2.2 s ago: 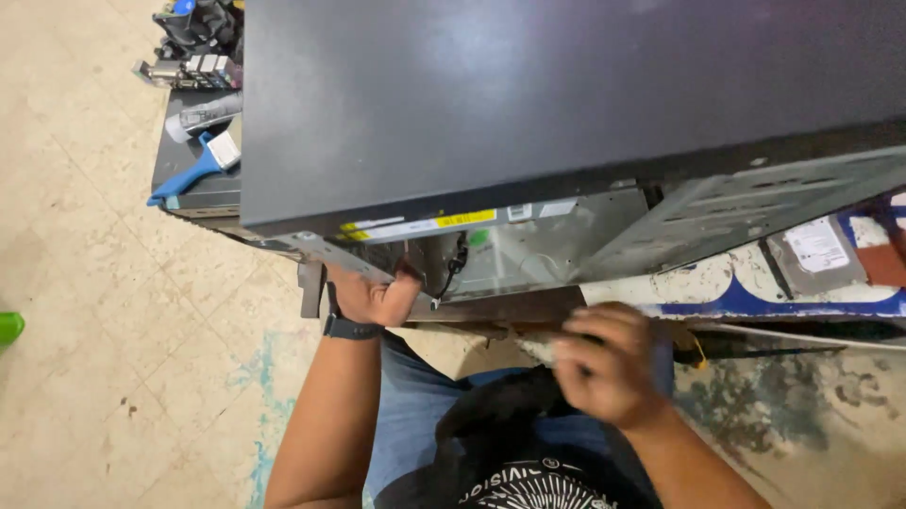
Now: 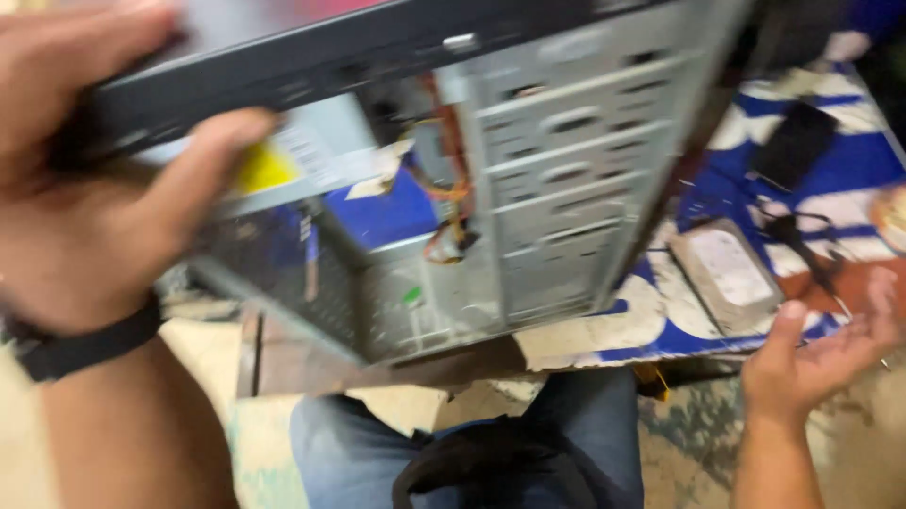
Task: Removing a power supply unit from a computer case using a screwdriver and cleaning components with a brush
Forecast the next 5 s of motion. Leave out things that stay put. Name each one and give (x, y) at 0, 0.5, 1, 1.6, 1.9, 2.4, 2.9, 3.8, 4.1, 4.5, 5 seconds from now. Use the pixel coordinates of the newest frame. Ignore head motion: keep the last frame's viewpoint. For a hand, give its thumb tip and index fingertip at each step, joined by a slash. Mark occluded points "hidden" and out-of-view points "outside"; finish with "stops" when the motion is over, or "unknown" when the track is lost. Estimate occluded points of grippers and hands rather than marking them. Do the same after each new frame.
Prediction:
open computer case: (453, 184) (488, 173) (524, 162) (493, 204) (457, 209) (457, 209) (457, 209) (457, 209) (457, 209) (457, 209) (466, 212)
blue-handled paintbrush: (59, 287) (59, 287) (59, 287) (184, 467) (458, 490) (570, 421) (522, 394) (494, 388) (567, 380) (506, 395) (678, 314)
left hand: (253, 109)/(156, 39) outside (131, 316)/(77, 265) (227, 468)/(220, 460) (425, 500)/(442, 472) (447, 508)/(450, 468) (416, 465)/(425, 440) unknown

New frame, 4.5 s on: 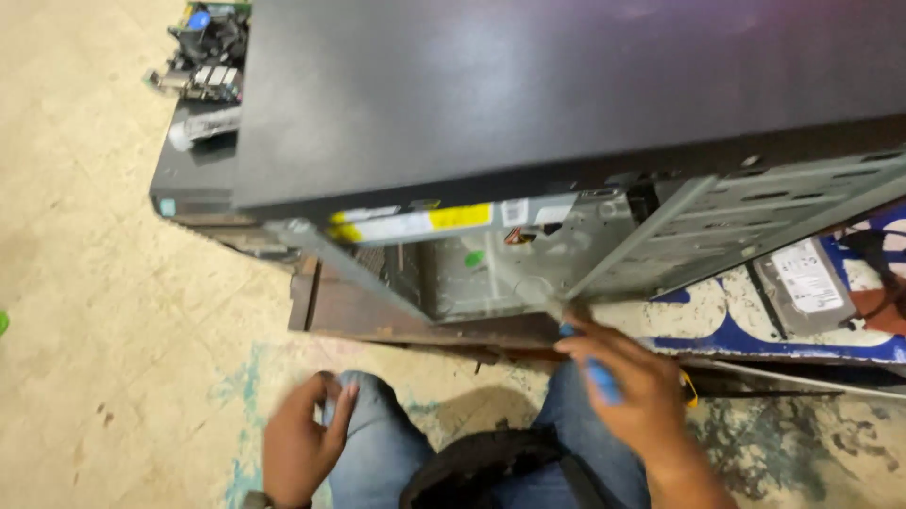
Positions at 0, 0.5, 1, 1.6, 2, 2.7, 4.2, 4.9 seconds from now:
open computer case: (552, 184) (548, 172) (603, 244) (588, 288) (582, 290) (582, 290) (567, 288) (578, 281)
blue-handled paintbrush: (578, 346) (780, 302) (903, 302) (778, 218) (748, 70) outside (715, 153) (820, 190)
left hand: (353, 389)/(332, 402) (401, 278)/(345, 218) (400, 327)/(317, 195) (421, 302)/(381, 196) (327, 185)/(347, 171) (380, 182)/(378, 176) (459, 110)/(444, 68) (475, 114)/(459, 90)
right hand: (587, 358)/(563, 340) (794, 288)/(757, 277) (897, 235)/(851, 246) (749, 181)/(729, 212) (770, 9)/(747, 56) (583, 3)/(598, 15) (669, 146)/(686, 181) (745, 182)/(782, 193)

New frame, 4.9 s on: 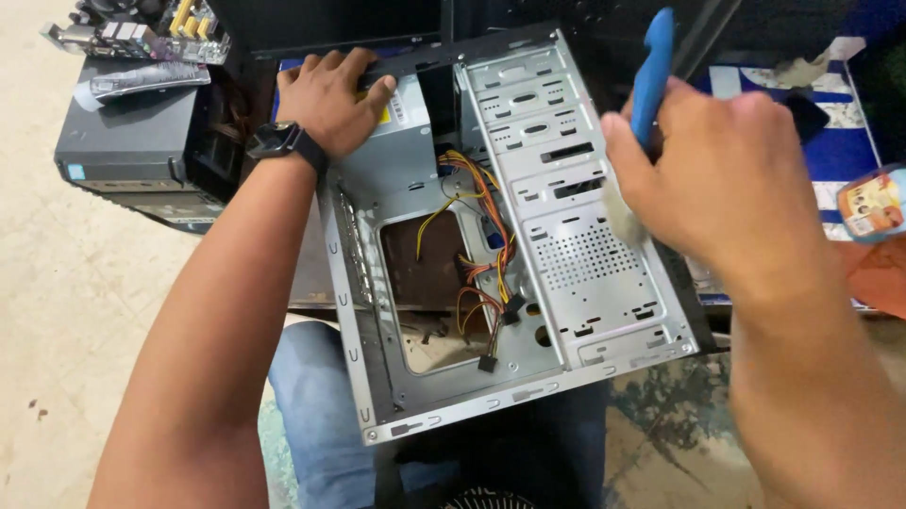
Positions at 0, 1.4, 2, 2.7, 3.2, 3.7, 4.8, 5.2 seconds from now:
open computer case: (495, 240) (494, 248) (494, 248) (494, 248) (494, 248) (493, 248) (521, 258) (489, 276)
blue-handled paintbrush: (644, 127) (615, 57) (598, 39) (593, 40) (600, 32) (579, 42) (605, 411) (674, 375)
bundle of colored power supply cables: (486, 240) (469, 272) (439, 217) (445, 207) (445, 128) (437, 86) (406, 129) (319, 193)
left hand: (388, 80)/(376, 59) (486, 213)/(484, 203) (466, 239)/(449, 183) (448, 176)/(471, 152) (432, 105)/(426, 91) (436, 94)/(402, 65) (393, 122)/(379, 78) (299, 203)/(272, 163)
right hand: (603, 129)/(638, 140) (641, 7)/(657, 67) (571, 20)/(583, 36) (569, 22)/(578, 38) (571, 16)/(582, 32) (551, 41)/(549, 36) (562, 419)/(594, 387) (628, 399)/(650, 349)

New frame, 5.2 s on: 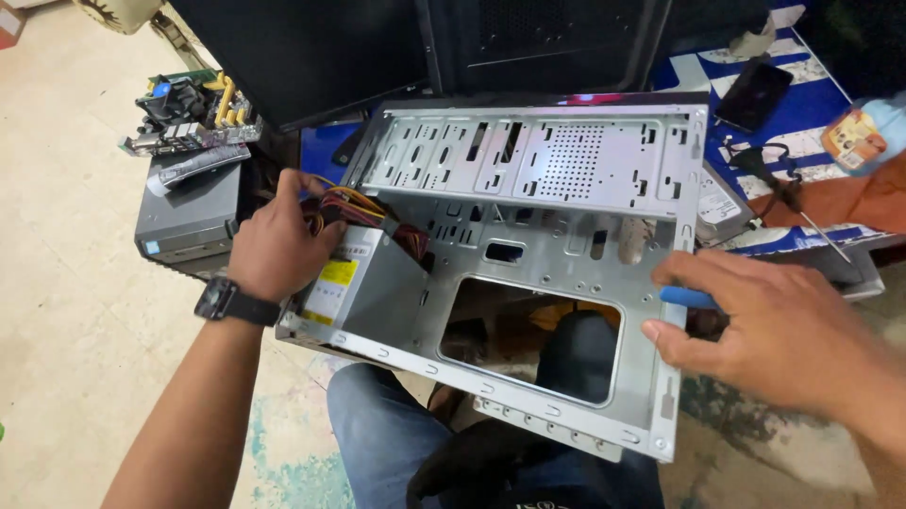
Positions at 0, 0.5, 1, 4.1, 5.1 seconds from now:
open computer case: (510, 269) (487, 217) (472, 227) (502, 218) (418, 235)
blue-handled paintbrush: (687, 298) (622, 144) (612, 120) hidden hidden
black-handled screwdriver: (793, 205) hidden hidden (746, 313) (616, 177)
bundle of colored power supply cables: (354, 209) (320, 256) (335, 246) (372, 356) (372, 356)
left hand: (338, 225)/(313, 196) (322, 288)/(285, 259) (347, 264)/(307, 238) (310, 303)/(321, 301) (194, 354)/(242, 285)
right hand: (650, 326)/(662, 286) (614, 164)/(590, 143) (615, 134)/(587, 114) (720, 253)/(723, 209) (554, 92)/(537, 83)

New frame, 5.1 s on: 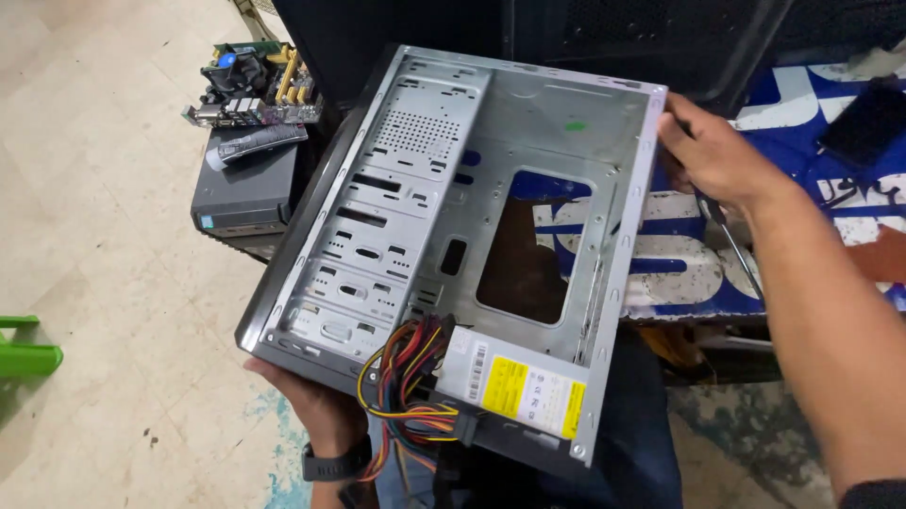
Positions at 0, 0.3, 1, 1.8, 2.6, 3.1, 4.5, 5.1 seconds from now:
open computer case: (474, 247) (453, 221) (469, 192) (477, 204) (460, 216) (449, 213) (440, 210) (443, 204)
black-handled screwdriver: (725, 233) (670, 178) (740, 300) (725, 354) (719, 332) (717, 338) (710, 314) (708, 324)
left hand: (250, 367)/(297, 288) (272, 370)/(293, 327) (612, 396)/(610, 285) (604, 389)/(591, 250) (594, 396)/(605, 275) (594, 397)/(601, 270) (592, 399)/(589, 257) (597, 395)/(593, 257)
right hand: (659, 121)/(634, 101) (591, 86)/(572, 70) (852, 288)/(820, 269) (795, 360)/(830, 355) (821, 345)/(820, 321) (792, 353)/(761, 322) (732, 332)/(718, 291) (732, 357)/(734, 316)

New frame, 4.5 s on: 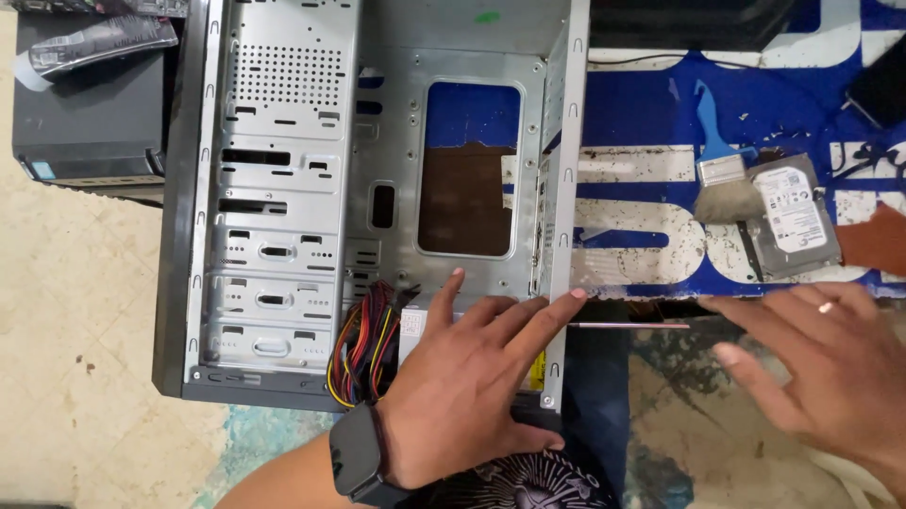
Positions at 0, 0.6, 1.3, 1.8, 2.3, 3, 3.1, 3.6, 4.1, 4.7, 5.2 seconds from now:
open computer case: (375, 198) (379, 193) (384, 193) (385, 190) (388, 190) (399, 192) (409, 193) (417, 198) (417, 195) (408, 191) (403, 191)
black-handled screwdriver: (701, 327) (692, 331) (693, 334) (690, 334) (679, 326) (660, 335) (657, 336) (657, 336) (643, 338) (651, 328) (639, 328)
left hand: (562, 455)/(578, 287) (568, 455)/(583, 289) (573, 456)/(586, 290) (575, 456)/(588, 289) (574, 455)/(588, 291) (581, 456)/(594, 290) (595, 459)/(601, 296) (601, 378)/(589, 306) (598, 371)/(590, 322) (595, 376)/(585, 314) (598, 379)/(586, 312)
right hand: (723, 354)/(714, 300) (712, 370)/(724, 326) (709, 358)/(740, 343) (699, 366)/(701, 327) (700, 343)/(681, 313) (676, 359)/(649, 328) (679, 367)/(648, 321) (702, 355)/(659, 324) (670, 352)/(632, 338) (665, 341)/(662, 324) (644, 338)/(647, 326)

